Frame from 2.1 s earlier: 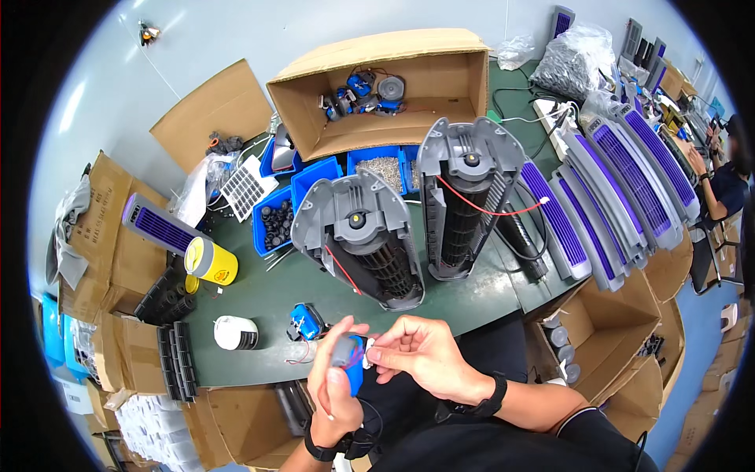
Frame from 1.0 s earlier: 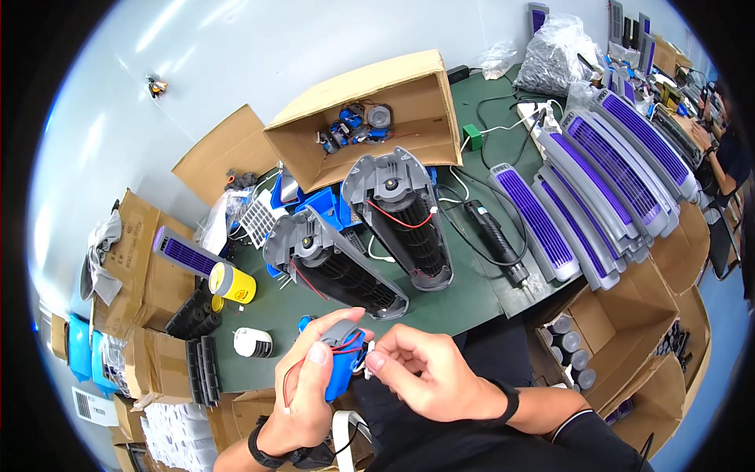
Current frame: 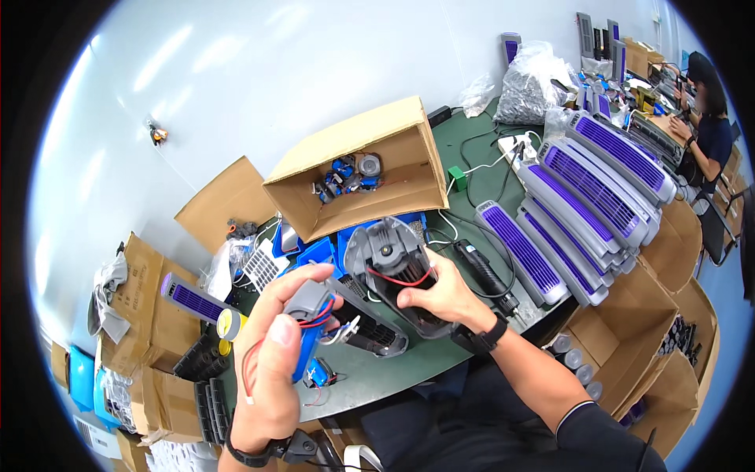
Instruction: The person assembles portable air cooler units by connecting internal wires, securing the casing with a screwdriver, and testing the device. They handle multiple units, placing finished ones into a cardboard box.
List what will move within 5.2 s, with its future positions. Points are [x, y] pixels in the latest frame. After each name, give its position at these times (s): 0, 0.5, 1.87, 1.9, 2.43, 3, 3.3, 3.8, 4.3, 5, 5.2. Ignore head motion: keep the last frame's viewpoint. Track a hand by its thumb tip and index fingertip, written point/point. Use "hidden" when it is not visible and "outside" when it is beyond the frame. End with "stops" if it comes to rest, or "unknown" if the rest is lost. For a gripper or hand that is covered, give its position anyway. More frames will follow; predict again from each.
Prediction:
grey air cooler housing: [403, 274] [416, 305] [431, 309] [429, 308] [446, 300] [434, 254] [423, 238] stops
grey end cap with blue battery and wires: [309, 321] [425, 258] [443, 266] [437, 264] [438, 260] [411, 222] [399, 196] [393, 194] stops
grey end cap with blue battery and wires: [317, 374] [317, 374] [317, 374] [317, 374] [317, 374] [317, 374] [317, 374] [326, 377] [364, 395] stops
left hand: [285, 312]/[317, 271] [406, 275]/[404, 223] [434, 289]/[409, 238] [433, 282]/[405, 236] [426, 244]/[436, 242] [464, 409]/[446, 354] [336, 386]/[300, 356] [335, 370]/[326, 367] [364, 393]/[351, 369] [337, 381]/[342, 360] [334, 380]/[350, 361]
right hand: [393, 303]/[395, 260] [402, 336]/[402, 289] [405, 351]/[430, 263] [404, 347]/[430, 263] [467, 345]/[425, 313] [434, 295]/[459, 252] [427, 280]/[451, 235] [437, 370]/[436, 356] [371, 409]/[372, 399] [375, 402]/[384, 404] [375, 403]/[375, 400]

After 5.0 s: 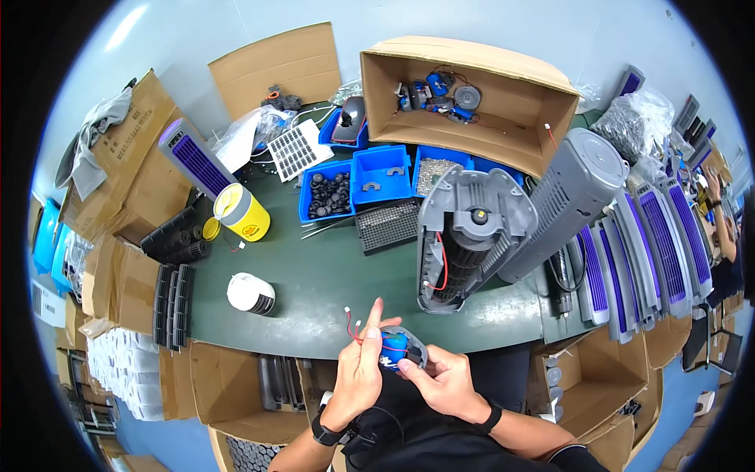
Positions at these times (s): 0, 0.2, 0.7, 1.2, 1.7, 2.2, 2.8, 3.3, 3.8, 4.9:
grey end cap with blue battery and wires: [400, 350] [399, 351] [402, 350] [403, 350] [405, 341] [416, 340] [406, 340] [395, 335] [415, 353] [570, 368]
left hand: [369, 328]/[376, 300] [370, 328]/[387, 305] [380, 318]/[427, 325] [380, 324]/[413, 320] [368, 315]/[396, 296] [375, 319]/[414, 307] [363, 320]/[402, 319] [351, 315]/[392, 304] [364, 342]/[402, 316] [298, 247]/[410, 232]
right hand: [400, 363]/[407, 367] [405, 367]/[402, 361] [412, 368]/[398, 365] [418, 368]/[415, 354] [420, 362]/[412, 355] [417, 343]/[420, 345] [404, 341]/[410, 344] [401, 354]/[403, 351] [403, 348]/[399, 366] [414, 337]/[433, 316]

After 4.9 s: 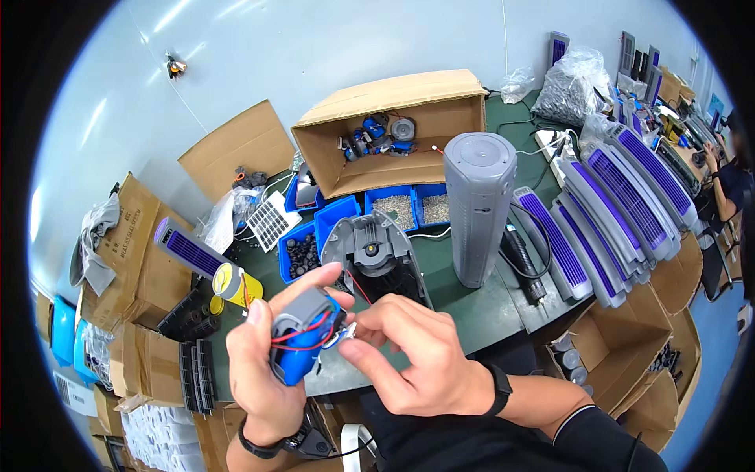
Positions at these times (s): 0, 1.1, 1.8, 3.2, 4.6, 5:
grey air cooler housing: [478, 210] [478, 210] [478, 210] [478, 210] [435, 347] [431, 337]
grey air cooler housing: [377, 262] [394, 293] [408, 295] [410, 290] [383, 371] [383, 371]
grey end cap with blue battery and wires: [480, 155] [480, 155] [480, 155] [480, 155] [391, 282] [390, 276]
grey end cap with blue battery and wires: [304, 333] [374, 247] [399, 260] [413, 257] [357, 304] [358, 305]
left hand: [240, 298]/[325, 274] [347, 239]/[366, 194] [390, 271]/[401, 221] [392, 210]/[389, 207] [373, 321]/[335, 299] [374, 321]/[338, 301]
right hand: [344, 347]/[356, 330] [364, 325]/[369, 239] [370, 317]/[370, 257] [409, 352]/[400, 293] [389, 312]/[400, 258] [495, 265]/[511, 227]

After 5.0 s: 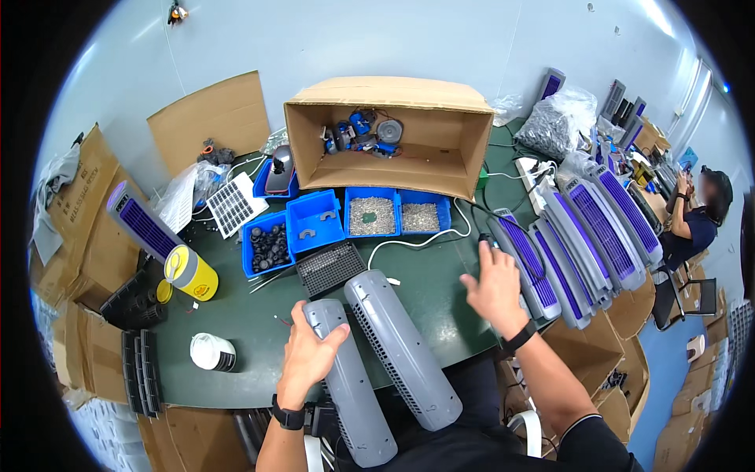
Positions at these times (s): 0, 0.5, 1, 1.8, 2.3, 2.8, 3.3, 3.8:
grey air cooler housing: [350, 383] [350, 381] [356, 362] [354, 360] stops
grey end cap with blue battery and wires: [323, 310] [324, 309] [326, 298] stops
black corded electric screwdriver: [491, 251] [490, 221] [346, 183] [340, 191] [343, 191] [342, 192] [325, 204] [338, 194]
left hand: [342, 330]/[300, 304] [346, 331]/[300, 306] [350, 316]/[301, 297] unknown
right hand: [466, 279]/[487, 243] [477, 220]/[488, 187] [320, 175]/[324, 176] [313, 198]/[319, 193] [314, 197]/[322, 192] [310, 196]/[322, 192] [297, 228]/[311, 212] [307, 203]/[319, 202]

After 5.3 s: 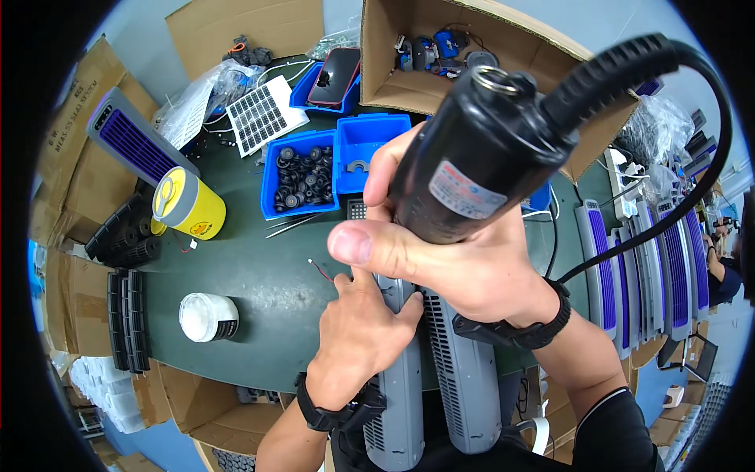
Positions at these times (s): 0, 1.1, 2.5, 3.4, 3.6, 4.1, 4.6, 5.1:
black corded electric screwdriver: [466, 171] [469, 139] [396, 176] [420, 137] [466, 123] [456, 127] [492, 118] [461, 178]
left hand: [414, 298]/[359, 254] [430, 368]/[352, 304] [434, 372]/[356, 330] [428, 374]/[357, 329] stops
right hand: [333, 248]/[369, 191] [411, 143]/[428, 133] [339, 116]/[342, 169] [388, 95]/[351, 129] [416, 104]/[420, 118] [405, 123]/[421, 126] [445, 94]/[444, 108] [425, 113]/[402, 161]

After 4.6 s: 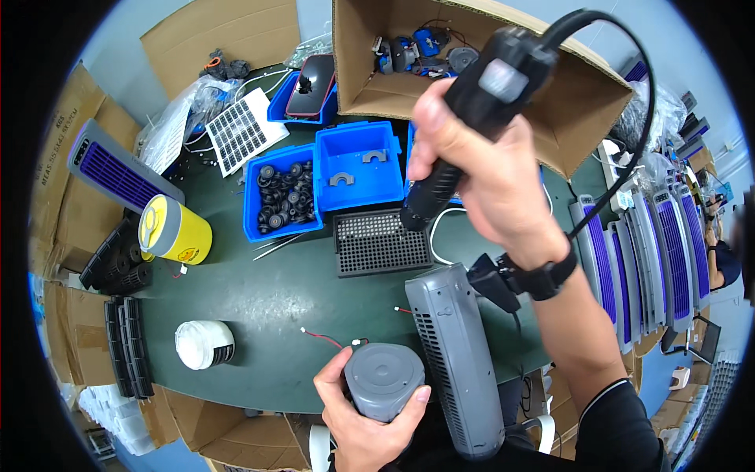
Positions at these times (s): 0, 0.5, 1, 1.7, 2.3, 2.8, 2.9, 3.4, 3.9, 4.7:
grey air cooler housing: [457, 360] [457, 360] [457, 360] [457, 360] [457, 360] [457, 360] [457, 360] [464, 362] [453, 369] [449, 376]
grey air cooler housing: [383, 396] [381, 397] [381, 397] [380, 405] [158, 248] stops
grey end cap with blue battery and wires: [385, 372] [383, 371] [384, 371] [377, 385] [89, 219] [80, 213] stops
black corded electric screwdriver: [474, 127] [440, 207] [413, 219] [510, 163] [476, 146] [469, 141] [466, 140] [452, 151] [583, 200] [530, 258]
left hand: [423, 389]/[349, 349] [423, 389]/[346, 350] [420, 388]/[347, 349] [413, 403]/[329, 353] [106, 219]/[73, 201] [85, 361]/[56, 316] [272, 344]/[202, 289] [477, 316]/[404, 272] [468, 310]/[404, 260] [466, 315]/[426, 250]
right hand: [418, 106]/[420, 119] [391, 137]/[373, 189] [342, 185]/[344, 237] [591, 60]/[474, 57] [432, 142]/[430, 139] [434, 128]/[432, 131] [425, 132]/[427, 132] [397, 166]/[415, 153] [491, 264]/[491, 177] [429, 369]/[429, 272]

